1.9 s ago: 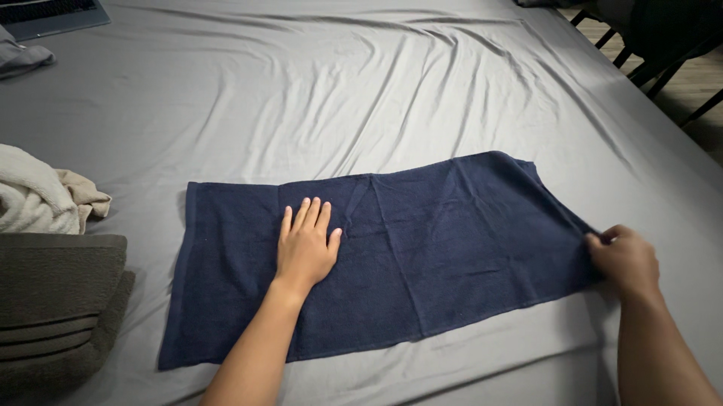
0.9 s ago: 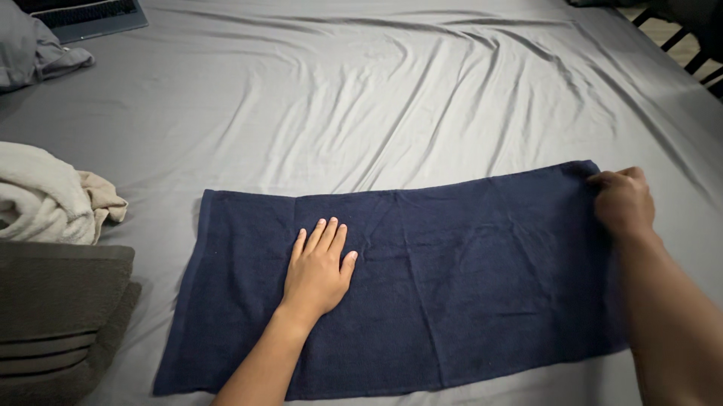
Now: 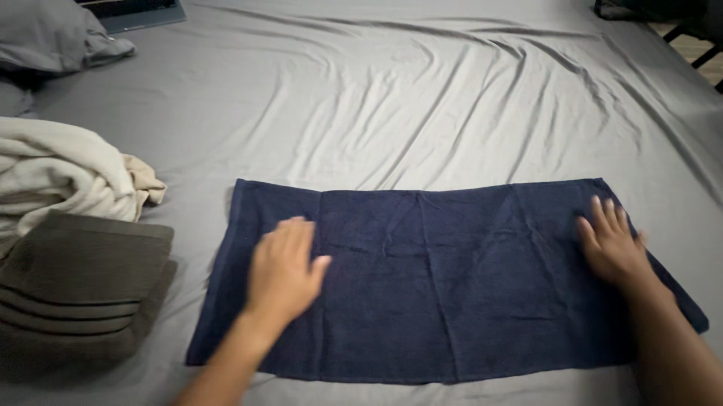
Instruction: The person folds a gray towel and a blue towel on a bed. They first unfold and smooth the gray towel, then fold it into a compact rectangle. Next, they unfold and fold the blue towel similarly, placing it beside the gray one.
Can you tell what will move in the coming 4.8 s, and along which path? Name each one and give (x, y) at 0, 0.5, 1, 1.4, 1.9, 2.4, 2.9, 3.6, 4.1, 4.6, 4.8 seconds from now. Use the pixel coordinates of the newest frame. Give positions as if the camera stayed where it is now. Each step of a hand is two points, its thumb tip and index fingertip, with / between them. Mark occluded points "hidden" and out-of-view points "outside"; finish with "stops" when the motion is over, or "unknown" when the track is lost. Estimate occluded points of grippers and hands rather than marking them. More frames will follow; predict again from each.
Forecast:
navy blue towel: (435, 280) (426, 273) (429, 264) (419, 273) (409, 268) (407, 276) (461, 262) (498, 263) (505, 263) (491, 276) (493, 275)
left hand: (328, 257)/(306, 222) (231, 296)/(199, 277) (214, 312)/(197, 293) (206, 297)/(192, 295) (214, 308)/(201, 300) (210, 326)/(196, 289) (281, 315)/(272, 305) (420, 360)/(432, 346) (425, 366)/(431, 353) (334, 385)/(341, 378) (324, 390)/(329, 386)
right hand: (583, 224)/(599, 201) (586, 259)/(614, 237) (295, 222)/(295, 196) (219, 209)/(223, 191) (211, 209)/(232, 189) (245, 173)/(253, 173) (315, 158)/(324, 155) (391, 185)/(397, 183) (395, 195)/(406, 183) (360, 230)/(364, 193) (359, 233)/(366, 198)

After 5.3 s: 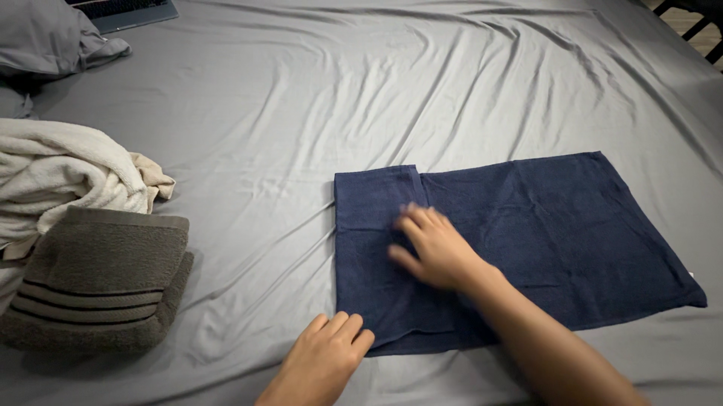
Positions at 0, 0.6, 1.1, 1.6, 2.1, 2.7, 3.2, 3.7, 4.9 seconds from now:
navy blue towel: (503, 248) (496, 249) (488, 253) (475, 244) (483, 253) (459, 243) (444, 240) (458, 245) (443, 240)
left hand: (352, 355)/(358, 348) (346, 361)/(357, 355) (421, 262)/(425, 239) (500, 174)/(514, 164) (530, 170)/(536, 163) (613, 178)/(596, 170) (579, 138)/(565, 139) (472, 129)/(468, 131) (422, 159)/(421, 148)
right hand: (394, 254)/(399, 225) (453, 332)/(442, 327) (559, 272)/(560, 261) (634, 270)/(655, 261) (639, 264)/(660, 254) (637, 264)/(643, 263) (628, 257)/(630, 249) (548, 278)/(558, 263) (474, 313)/(470, 297)

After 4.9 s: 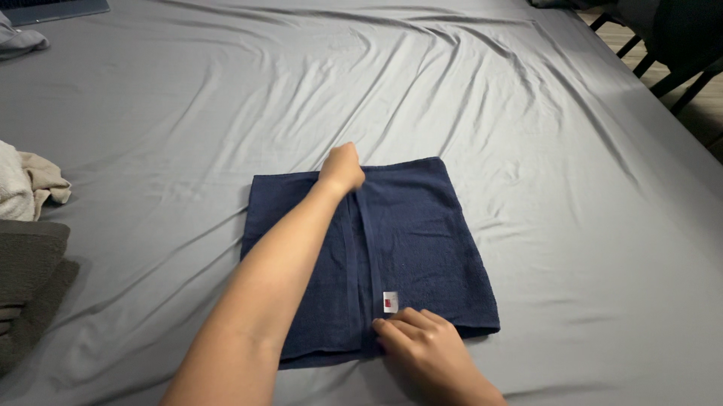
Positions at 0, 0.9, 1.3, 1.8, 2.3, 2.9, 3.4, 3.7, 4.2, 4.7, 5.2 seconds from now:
navy blue towel: (367, 259) (342, 256) (343, 252) (337, 257) (336, 272) (262, 287) (263, 281) (238, 287) stops
left hand: (354, 172)/(353, 160) (454, 197)/(441, 173) (441, 174)/(442, 178) (437, 161)/(441, 166) (382, 133)/(386, 120) (272, 146)/(259, 132) (258, 179)/(237, 160) (286, 198)/(271, 168) (276, 213)/(257, 182) (277, 242)/(255, 207) (260, 322)/(251, 266)
right hand: (382, 345)/(378, 327) (477, 304)/(489, 298) (476, 309)/(496, 295) (463, 310)/(480, 288) (387, 335)/(398, 317) (250, 385)/(240, 366) (225, 397)/(225, 379) (289, 245)/(292, 220) (316, 222)/(333, 189) (305, 233)/(317, 198) (317, 321)/(311, 269)

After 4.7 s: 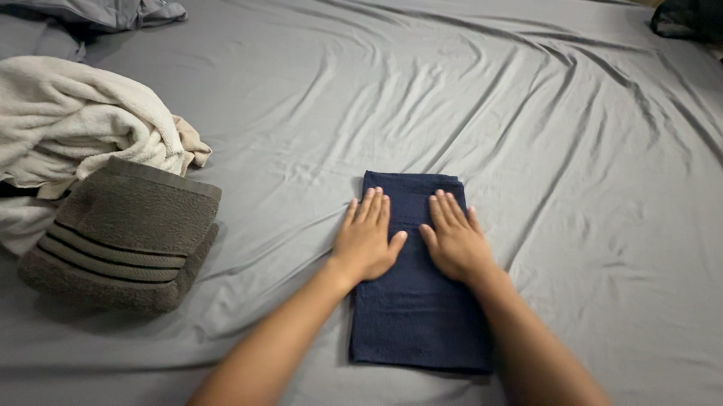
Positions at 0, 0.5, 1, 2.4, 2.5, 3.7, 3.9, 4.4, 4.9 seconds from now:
navy blue towel: (416, 271) (416, 271) (424, 292) (423, 271) (424, 270) (420, 277) (417, 303) (413, 295) (414, 296)
left hand: (402, 233)/(381, 196) (396, 306)/(389, 251) (343, 350)/(378, 334) (372, 276)/(363, 272) (370, 277)/(359, 268) (365, 316)/(370, 295) (361, 341)/(361, 327) (358, 269)/(351, 259) (392, 337)/(395, 276)
right hand: (424, 229)/(437, 198) (444, 316)/(444, 266) (503, 393)/(457, 337) (476, 286)/(473, 280) (476, 281)/(479, 279) (486, 319)/(463, 294) (486, 346)/(464, 320) (467, 280)/(464, 260) (440, 328)/(434, 275)

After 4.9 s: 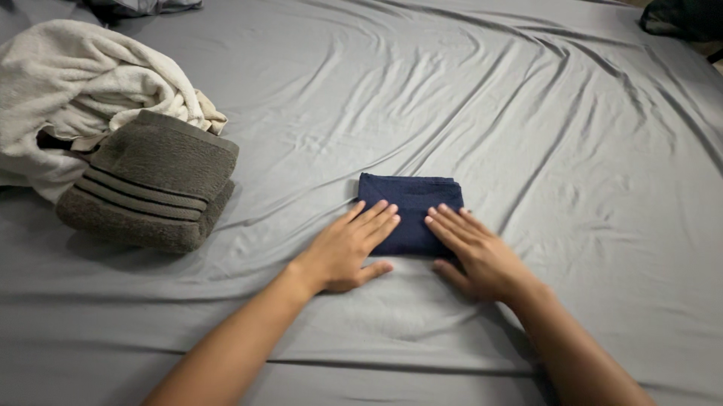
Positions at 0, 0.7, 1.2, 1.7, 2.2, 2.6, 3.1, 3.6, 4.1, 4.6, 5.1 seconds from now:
navy blue towel: (411, 214) (417, 230) (410, 226) (400, 229) (400, 229) (398, 229) (369, 224) (231, 212) (211, 213) (205, 221) (205, 221)
left hand: (393, 268)/(395, 217) (369, 239)/(369, 212) (368, 197)/(355, 175) (405, 251)/(395, 193) (371, 254)/(338, 186) (374, 215)/(338, 208) (352, 230)/(341, 212) (225, 234)/(216, 225) (220, 229)/(201, 203) (263, 252)/(220, 208) (105, 111)/(106, 94)
right hand: (436, 264)/(430, 216) (468, 253)/(458, 224) (455, 210)/(453, 195) (402, 245)/(406, 197) (432, 258)/(432, 197) (431, 259)/(415, 204) (422, 204)/(428, 197) (268, 169)/(283, 149) (246, 177)/(246, 148) (237, 208)/(226, 179) (241, 210)/(230, 181)

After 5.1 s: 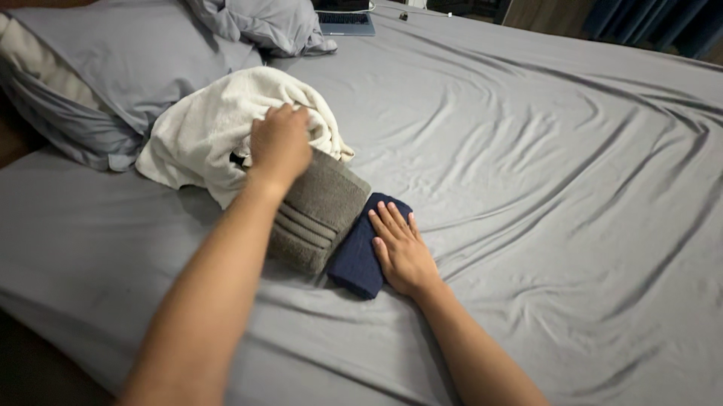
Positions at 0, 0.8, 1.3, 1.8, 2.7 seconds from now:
beige towel: (342, 152) (342, 152) (296, 86) (383, 151) (406, 191)
white towel: (224, 124) (245, 119) (227, 170) (241, 144) (241, 144)
slate blue cloth: hidden hidden (242, 119) (263, 139) (315, 190)
left hand: (301, 134)/(305, 120) (254, 180)/(273, 166) (244, 7)/(238, 6) (381, 89)/(378, 86) (426, 250)/(431, 223)
right hand: (376, 241)/(372, 211) (379, 240)/(375, 212) (381, 239)/(377, 210) (388, 217)/(409, 188) (531, 260)/(525, 245)

